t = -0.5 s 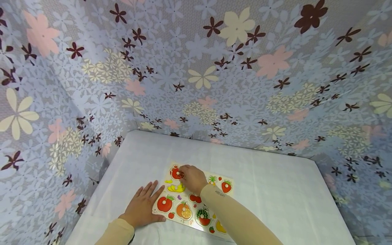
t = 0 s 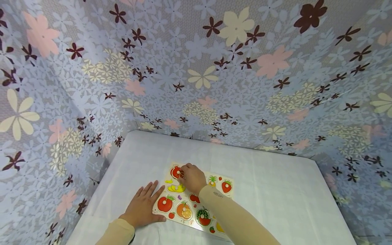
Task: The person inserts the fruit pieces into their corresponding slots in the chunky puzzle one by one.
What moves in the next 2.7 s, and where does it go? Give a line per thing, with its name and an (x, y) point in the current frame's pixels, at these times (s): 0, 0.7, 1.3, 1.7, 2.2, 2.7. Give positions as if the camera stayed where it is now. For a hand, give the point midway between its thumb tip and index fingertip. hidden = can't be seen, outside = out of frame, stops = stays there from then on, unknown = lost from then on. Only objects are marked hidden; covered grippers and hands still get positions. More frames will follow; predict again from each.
right hand: (184, 174) (185, 174) (184, 174) (184, 174) (186, 176) (206, 188)

